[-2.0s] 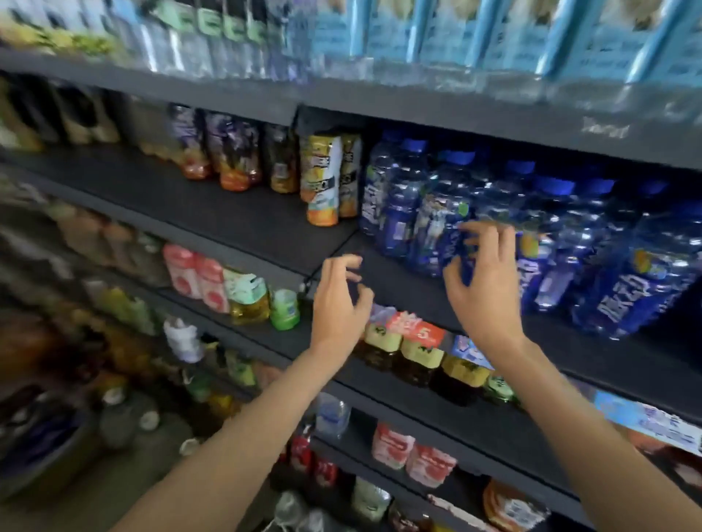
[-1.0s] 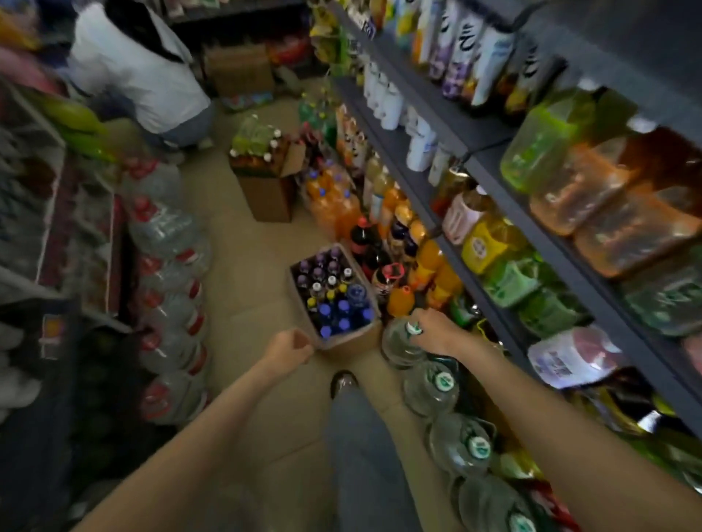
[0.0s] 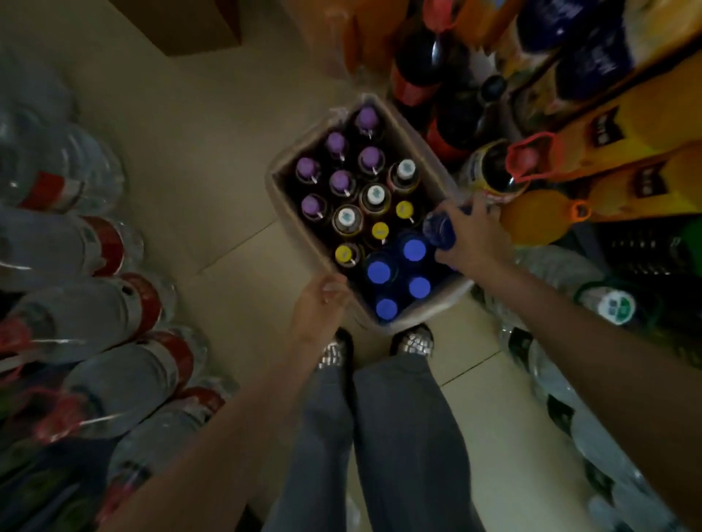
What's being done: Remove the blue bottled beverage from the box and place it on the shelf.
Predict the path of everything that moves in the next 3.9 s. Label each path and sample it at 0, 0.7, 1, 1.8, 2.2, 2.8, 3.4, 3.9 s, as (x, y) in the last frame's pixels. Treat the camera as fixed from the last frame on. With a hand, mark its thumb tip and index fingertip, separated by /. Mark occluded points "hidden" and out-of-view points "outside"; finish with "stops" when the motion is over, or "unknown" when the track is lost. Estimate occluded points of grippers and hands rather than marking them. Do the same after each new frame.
blue drink bottle with lime label: (441, 228) (304, 250) (324, 258) hidden hidden hidden hidden hidden
left hand: (340, 294)/(347, 280) (327, 249)/(315, 241) (347, 255)/(331, 242) unknown
right hand: (438, 252)/(445, 209) (418, 261)/(411, 228) (418, 256)/(412, 222) unknown

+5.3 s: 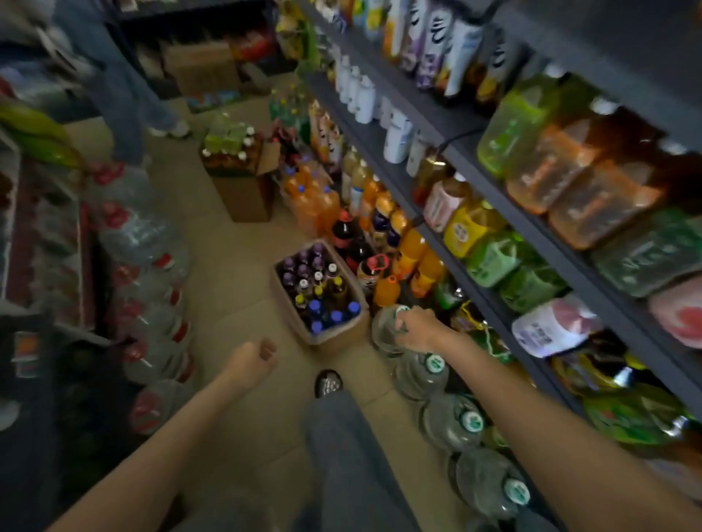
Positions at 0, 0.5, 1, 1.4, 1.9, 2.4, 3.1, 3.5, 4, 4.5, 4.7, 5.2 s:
blue drink bottle with lime label: (315, 309) (315, 309) (310, 309) (312, 276) (296, 288) (318, 247) outside hidden hidden hidden hidden hidden
blue drink bottle with yellow fruit label: (352, 310) (352, 310) (352, 310) (350, 310) (347, 309) (350, 257) outside hidden hidden hidden hidden hidden
left hand: (272, 361)/(271, 354) (278, 278)/(282, 275) (276, 320)/(275, 315) (316, 289)/(315, 274) (304, 288)/(298, 280) (324, 244)/(321, 234) outside unknown
right hand: (396, 335)/(399, 333) (333, 290)/(332, 289) (312, 309)/(308, 302) (305, 267)/(306, 265) (350, 309)/(347, 298) (354, 254)/(354, 243) unknown

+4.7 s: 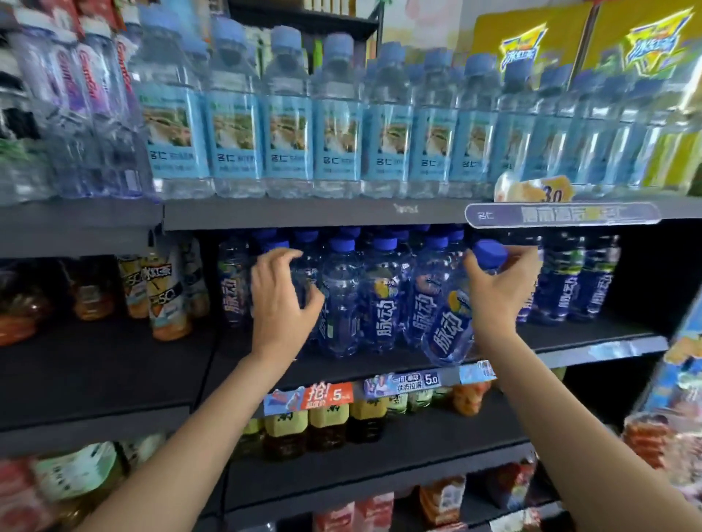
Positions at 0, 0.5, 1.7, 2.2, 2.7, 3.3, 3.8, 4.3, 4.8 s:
blue drink bottle with yellow fruit label: (460, 305) (468, 287) hidden hidden hidden hidden hidden hidden hidden
left hand: (310, 282)/(292, 256) (388, 313)/(373, 280) outside unknown
right hand: (470, 249)/(498, 248) (461, 262)/(481, 247) (49, 464)/(30, 440) unknown

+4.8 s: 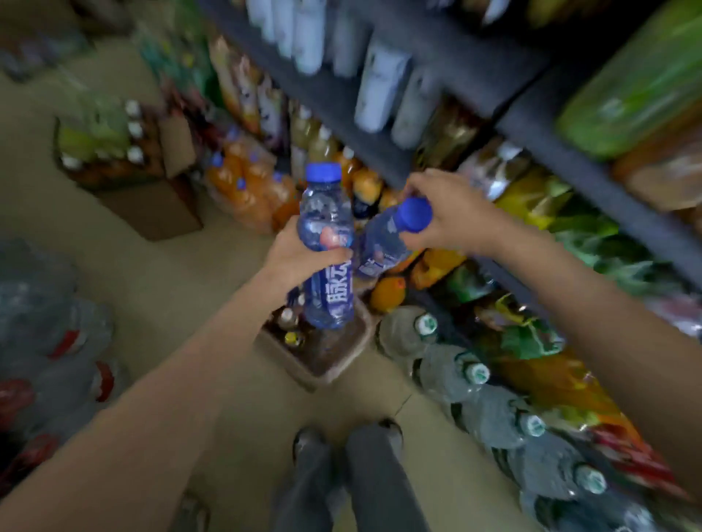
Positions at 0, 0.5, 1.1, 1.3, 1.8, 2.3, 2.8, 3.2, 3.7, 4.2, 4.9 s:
blue drink bottle with peach label: (326, 248) outside hidden hidden hidden hidden hidden hidden hidden hidden hidden
left hand: (356, 257)/(335, 231) outside unknown

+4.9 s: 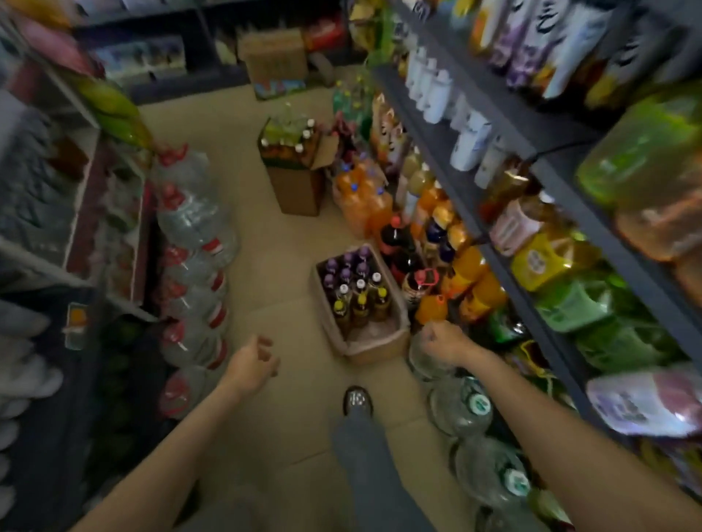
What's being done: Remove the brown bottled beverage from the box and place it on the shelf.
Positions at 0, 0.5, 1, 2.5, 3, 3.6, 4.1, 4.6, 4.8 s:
brown tea bottle with yellow cap: (361, 306) (361, 306) (356, 304) (348, 278) (414, 127) outside outside outside outside
brown tea bottle with yellow cap: (381, 302) (381, 302) (381, 302) (383, 278) (556, 51) outside hidden hidden hidden
left hand: (274, 358)/(269, 349) (305, 282)/(303, 277) (314, 309)/(313, 299) (363, 271)/(356, 265) (435, 119)/(432, 100) outside unknown
right hand: (425, 342)/(425, 346) (366, 300)/(369, 297) (359, 302)/(352, 293) (381, 257)/(393, 255) outside outside unknown

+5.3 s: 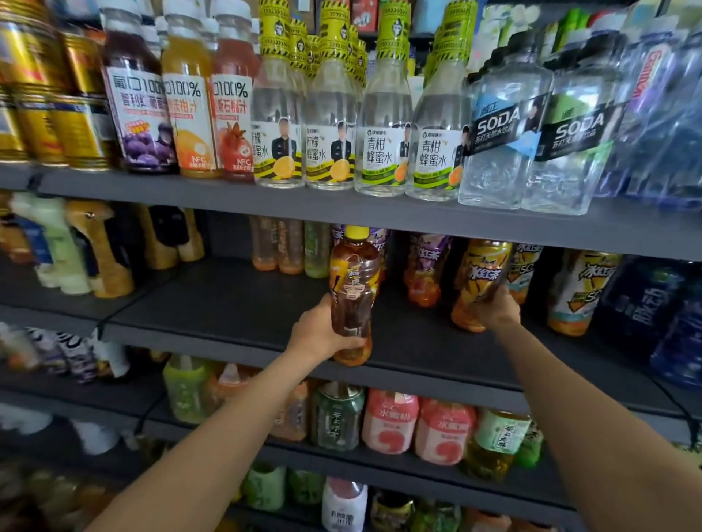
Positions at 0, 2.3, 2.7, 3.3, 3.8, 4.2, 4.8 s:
brown tea bottle with yellow cap: (480, 285) hidden hidden hidden hidden (314, 313) hidden
brown tea bottle with yellow cap: outside outside outside outside outside (166, 382) (463, 292)
left hand: (366, 339)/(344, 299) outside outside outside outside (171, 416)/(173, 374) (361, 337)/(361, 322)
right hand: (464, 298)/(491, 292) outside outside outside outside (125, 356)/(196, 309) (445, 282)/(493, 250)

